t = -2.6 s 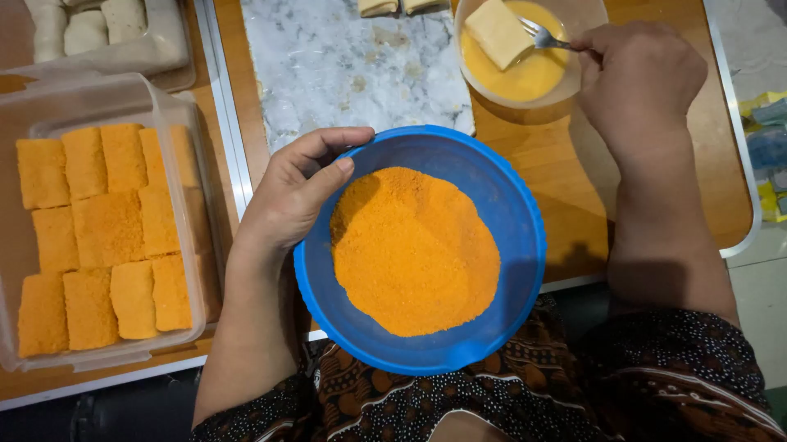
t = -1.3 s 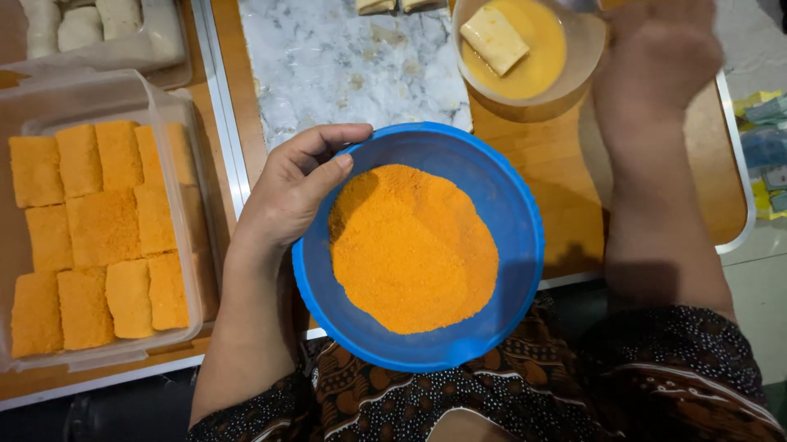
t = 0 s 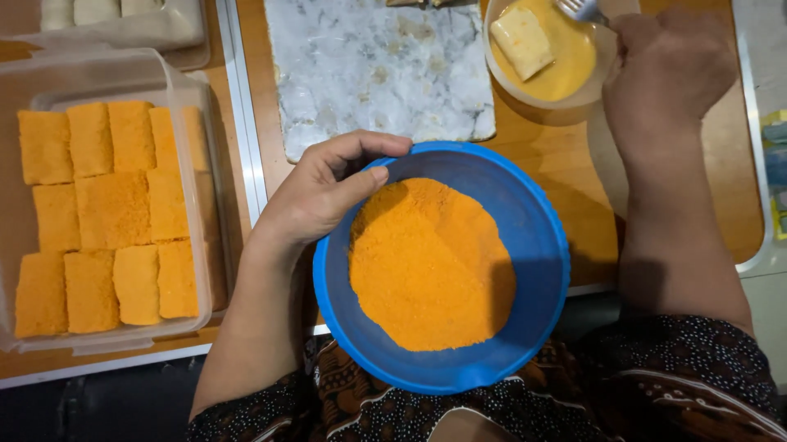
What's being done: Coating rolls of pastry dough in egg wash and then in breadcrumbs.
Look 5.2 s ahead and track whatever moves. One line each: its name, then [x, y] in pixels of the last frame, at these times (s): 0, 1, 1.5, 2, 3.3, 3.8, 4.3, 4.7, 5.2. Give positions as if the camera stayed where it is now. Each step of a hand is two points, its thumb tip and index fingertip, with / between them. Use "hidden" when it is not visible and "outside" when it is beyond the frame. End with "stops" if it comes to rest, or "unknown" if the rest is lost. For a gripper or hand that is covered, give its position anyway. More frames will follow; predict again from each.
metal fork: [603, 18] [610, 24] [587, 24] [565, 63] [606, 48] [597, 44] [584, 62] [637, 16] [595, 22]
rectangular pastry roll: [521, 43] [521, 43] [521, 43] [521, 35] [534, 30] stops
right hand: [644, 55]/[623, 38] [651, 68]/[631, 48] [625, 62]/[616, 54] [607, 84]/[592, 72] [664, 80]/[650, 57] [635, 58]/[628, 44] [616, 70]/[616, 58] [681, 39]/[669, 21] [639, 57]/[629, 36]

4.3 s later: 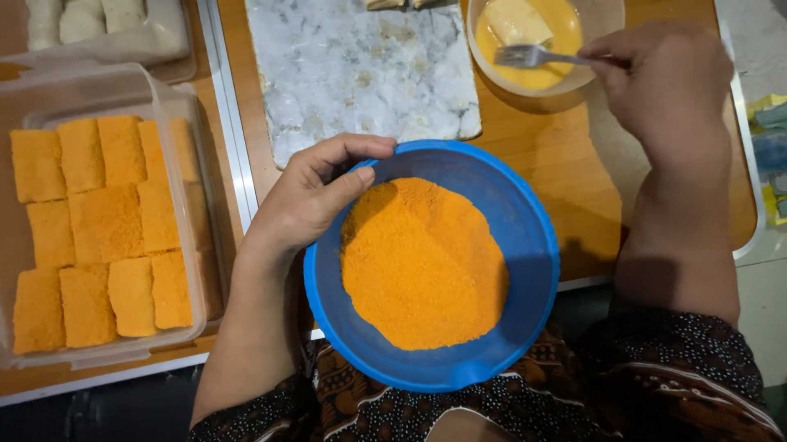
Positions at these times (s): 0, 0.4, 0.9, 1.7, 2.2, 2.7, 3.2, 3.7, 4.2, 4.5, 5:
metal fork: [566, 58] [616, 10] [575, 17] [582, 10] [572, 19] [569, 21] [557, 44] [598, 49] [599, 13] [603, 19] [611, 29]
rectangular pastry roll: [518, 22] [518, 22] [515, 29] [512, 36] [512, 36] [512, 36] [509, 39] [523, 18] [523, 18] [525, 19] [519, 29]
right hand: [597, 64]/[597, 52] [660, 32]/[648, 14] [621, 51]/[610, 30] [618, 39]/[600, 21] [612, 50]/[596, 32] [602, 48]/[589, 28] [589, 61]/[578, 47] [646, 66]/[634, 48] [629, 35]/[612, 16] [626, 29]/[624, 21] [683, 72]/[646, 47]

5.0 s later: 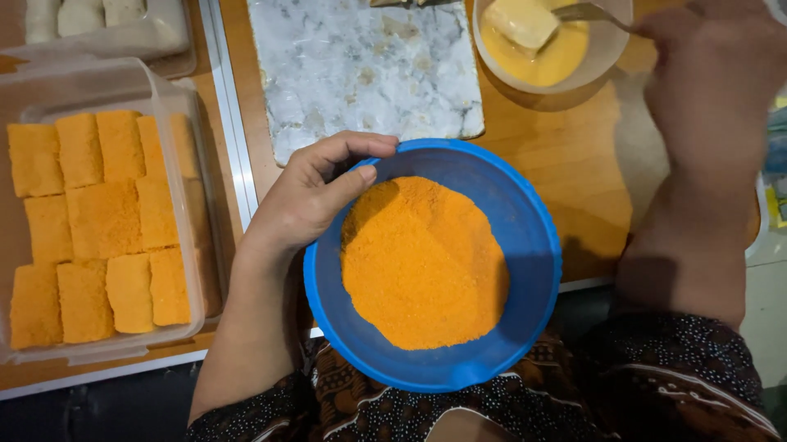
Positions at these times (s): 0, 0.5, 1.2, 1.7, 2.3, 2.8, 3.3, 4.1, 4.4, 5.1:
blue bowl of breadcrumbs: [433, 265] [434, 267] [438, 274] [432, 288] [422, 272] [422, 248] [432, 244] [431, 236] [432, 232] [424, 235]
metal fork: [616, 21] [619, 27] [597, 38] [550, 52] [671, 82] [647, 111] [661, 112] [583, 205] [485, 236] [541, 154]
rectangular pastry roll: [521, 22] [520, 26] [514, 31] [501, 37] [513, 3] outside [552, 5] [486, 152] [425, 225] [396, 239]
left hand: [374, 172]/[392, 151] [374, 172]/[392, 151] [375, 178]/[393, 157] [376, 186]/[393, 160] [371, 169]/[379, 137] [359, 157]/[363, 128] [362, 159]/[369, 129] [364, 156]/[370, 131] [365, 152]/[366, 140] [357, 152]/[361, 121]
right hand: [690, 65]/[652, 39] [652, 51]/[657, 37] [628, 37]/[641, 30] [566, 49]/[525, 24] [566, 21]/outside [590, 34]/outside [599, 40]/[574, 3] [548, 182]/[514, 157] [505, 255]/[436, 235] [549, 35]/[558, 27]

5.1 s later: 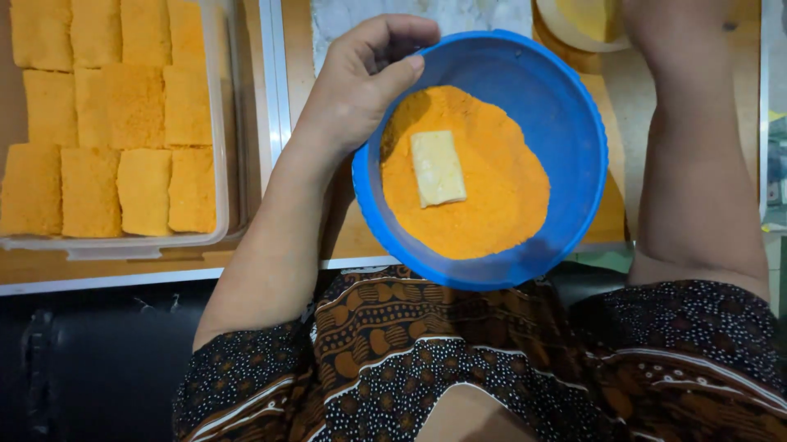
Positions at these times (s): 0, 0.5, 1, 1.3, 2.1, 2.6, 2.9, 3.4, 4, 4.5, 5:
blue bowl of breadcrumbs: [481, 160] [478, 158] [482, 163] [483, 165] [509, 159] stops
metal fork: [624, 88] [681, 28] [681, 28] [681, 28] [681, 28] hidden hidden hidden hidden hidden hidden
rectangular pastry roll: [438, 168] [438, 168] [438, 168] [438, 168] [467, 184] [473, 188] [487, 187] [468, 172] [459, 160] [446, 153] [454, 143]
left hand: [422, 64]/[433, 31] [421, 66]/[433, 37] [422, 68]/[431, 38] [424, 71]/[435, 40] [413, 66]/[423, 27] [445, 143]/[468, 105] [444, 132]/[465, 92] [424, 222]/[422, 145] [402, 167]/[447, 74] [399, 140]/[432, 67] [443, 196]/[437, 101]
right hand: [614, 2]/outside [513, 197]/[506, 127] [492, 211]/[475, 152] [483, 177]/[477, 145] [464, 219]/[439, 154] [444, 166]/[441, 158] [500, 186]/[471, 172] [498, 185]/[463, 134] [491, 144]/[491, 125] [469, 161]/[465, 141] [505, 199]/[487, 110]

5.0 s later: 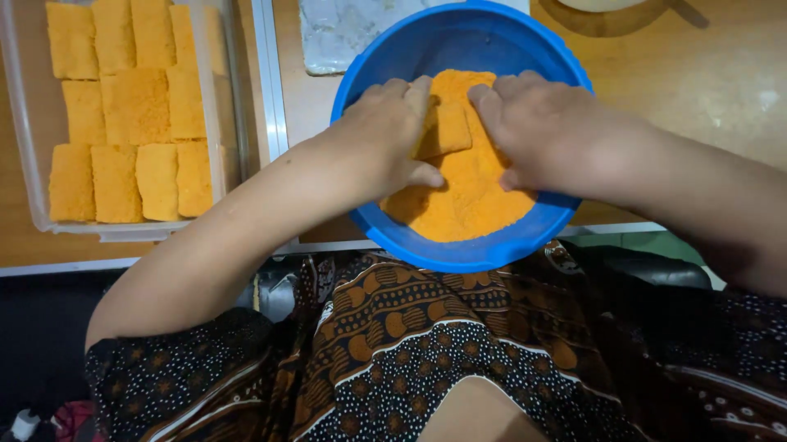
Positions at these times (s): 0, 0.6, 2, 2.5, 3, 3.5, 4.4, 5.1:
rectangular pastry roll: [443, 130] [453, 129] [451, 129] [456, 126] [451, 127] [442, 143] [463, 144] [475, 167]
left hand: [436, 185]/[425, 88] [439, 186]/[435, 113] [399, 189]/[403, 157] [404, 147]/[411, 126] [406, 133]/[429, 91] [398, 148]/[429, 74] [447, 144]/[452, 106] [464, 204]/[472, 144]
right hand: [507, 184]/[479, 92] [481, 131]/[472, 94] [504, 166]/[484, 102] [497, 118]/[495, 88] [473, 114]/[460, 78] [467, 169]/[449, 115] [502, 134]/[482, 117] [492, 129]/[474, 96]

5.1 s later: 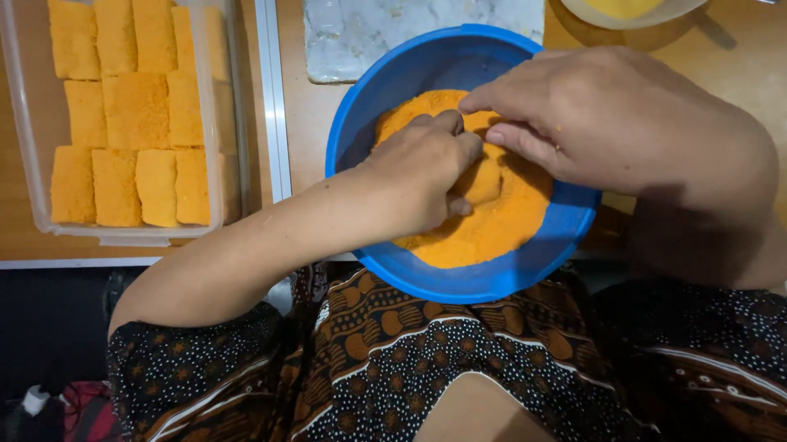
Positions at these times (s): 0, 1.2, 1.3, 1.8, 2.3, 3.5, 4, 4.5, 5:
rectangular pastry roll: [477, 176] [465, 164] [463, 146] [440, 135] [430, 110] [450, 132] [448, 135] [457, 153] [456, 155]
left hand: [465, 212]/[474, 152] [473, 183]/[473, 142] [468, 155]/[465, 121] [453, 136]/[442, 98] [436, 91]/[437, 75] [453, 115]/[456, 104] [460, 131]/[455, 89] [456, 180]/[455, 121] [423, 196]/[429, 156]
right hand: [496, 141]/[479, 107] [528, 131]/[511, 80] [540, 120]/[523, 74] [501, 253]/[470, 227] [472, 204]/[459, 192] [459, 174]/[427, 135] [446, 193]/[428, 85] [495, 127]/[475, 104] [497, 158]/[474, 107]

